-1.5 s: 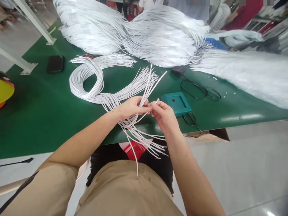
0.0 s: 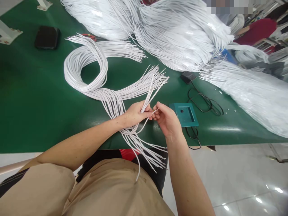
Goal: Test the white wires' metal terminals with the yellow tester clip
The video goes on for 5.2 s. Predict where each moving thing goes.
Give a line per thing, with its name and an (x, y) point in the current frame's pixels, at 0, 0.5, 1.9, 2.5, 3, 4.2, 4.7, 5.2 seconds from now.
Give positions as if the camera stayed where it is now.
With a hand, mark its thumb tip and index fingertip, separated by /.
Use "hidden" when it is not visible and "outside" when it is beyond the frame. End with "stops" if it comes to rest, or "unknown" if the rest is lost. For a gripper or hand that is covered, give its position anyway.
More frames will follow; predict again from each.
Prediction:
left hand: (153, 114)/(147, 112) (154, 113)/(152, 109) (148, 113)/(149, 103) (149, 113)/(148, 105) (152, 112)/(151, 101) (154, 112)/(152, 102) (155, 110)/(151, 112) (154, 110)/(150, 107)
right hand: (158, 101)/(155, 108) (159, 107)/(155, 107) (160, 110)/(157, 106) (164, 106)/(164, 100) (165, 105)/(160, 103) (158, 102)/(152, 105) (163, 105)/(159, 114) (143, 120)/(147, 127)

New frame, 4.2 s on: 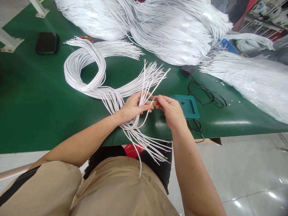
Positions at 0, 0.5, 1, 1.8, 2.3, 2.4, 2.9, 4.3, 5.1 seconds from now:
left hand: (154, 106)/(151, 97) (154, 103)/(151, 106) (153, 103)/(149, 102) (153, 110)/(146, 103) (154, 108)/(147, 104) (153, 108)/(147, 104) (153, 109)/(158, 99) (149, 107)/(148, 99) (149, 109)/(148, 99)
right hand: (157, 96)/(152, 99) (161, 97)/(159, 107) (143, 114)/(147, 121) (157, 96)/(155, 100) (155, 102)/(153, 99) (155, 103)/(152, 97) (156, 104)/(156, 106) (163, 105)/(159, 106) (170, 98)/(172, 91)

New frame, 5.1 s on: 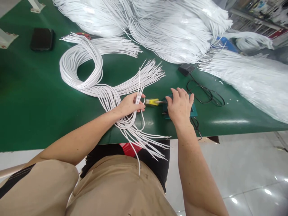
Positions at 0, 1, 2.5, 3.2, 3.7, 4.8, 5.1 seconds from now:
left hand: (146, 107)/(146, 97) (152, 114)/(152, 107) (151, 106)/(142, 103) (151, 108)/(156, 102) (151, 108)/(152, 99) (146, 105)/(145, 100) (146, 106)/(145, 101)
right hand: (168, 96)/(170, 89) (157, 93)/(155, 95) (153, 101)/(151, 97) (152, 105)/(152, 106) (151, 101)/(150, 103) (160, 100)/(157, 102) (168, 97)/(169, 91)

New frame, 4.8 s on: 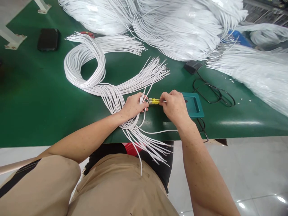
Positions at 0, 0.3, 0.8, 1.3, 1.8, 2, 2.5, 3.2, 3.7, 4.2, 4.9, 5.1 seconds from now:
left hand: (148, 105)/(148, 100) (149, 106)/(148, 100) (151, 104)/(150, 100) (153, 109)/(153, 105) (152, 104)/(152, 96) (153, 107)/(149, 98) (153, 106)/(150, 97) (153, 107)/(157, 95) (152, 106)/(154, 97) (149, 105)/(149, 96) (149, 107)/(149, 99) (150, 106)/(149, 97)
right hand: (164, 100)/(160, 102) (172, 97)/(174, 90) (141, 121)/(140, 124) (156, 100)/(156, 108) (152, 105)/(152, 110) (150, 100)/(152, 103) (154, 100)/(152, 100) (156, 101)/(156, 104) (156, 101)/(152, 106) (162, 103)/(159, 100) (168, 99)/(167, 91) (173, 98)/(176, 88)

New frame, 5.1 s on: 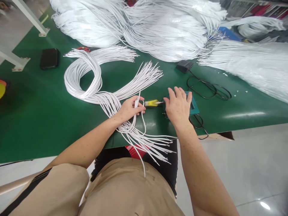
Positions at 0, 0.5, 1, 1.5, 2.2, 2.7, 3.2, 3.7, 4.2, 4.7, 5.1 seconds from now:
left hand: (145, 108)/(144, 99) (147, 107)/(148, 105) (152, 115)/(152, 114) (151, 111)/(150, 99) (151, 112)/(154, 99) (151, 113)/(153, 98) (150, 114)/(154, 104) (150, 111)/(151, 103) (147, 108)/(145, 100) stops
right hand: (166, 98)/(168, 88) (141, 136)/(139, 138) (154, 99)/(154, 102) (152, 103)/(151, 109) (154, 106)/(152, 108) (160, 102)/(154, 104) (153, 107)/(151, 110) (152, 107)/(148, 110) (156, 104)/(154, 101) (156, 103)/(153, 102) (167, 97)/(169, 88)

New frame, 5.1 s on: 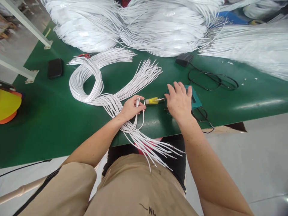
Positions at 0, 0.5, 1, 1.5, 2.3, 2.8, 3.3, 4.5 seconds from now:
left hand: (146, 107)/(144, 99) (146, 106)/(146, 100) (147, 113)/(149, 100) (148, 111)/(148, 98) (148, 111)/(151, 98) (148, 111)/(151, 101) (148, 112)/(151, 100) (148, 111)/(151, 94)
right hand: (167, 94)/(169, 84) (142, 127)/(141, 130) (145, 105)/(147, 107) (147, 101)/(149, 103) (150, 103)/(149, 102) (153, 101)/(150, 102) (151, 98)/(147, 103) (150, 103)/(148, 101)

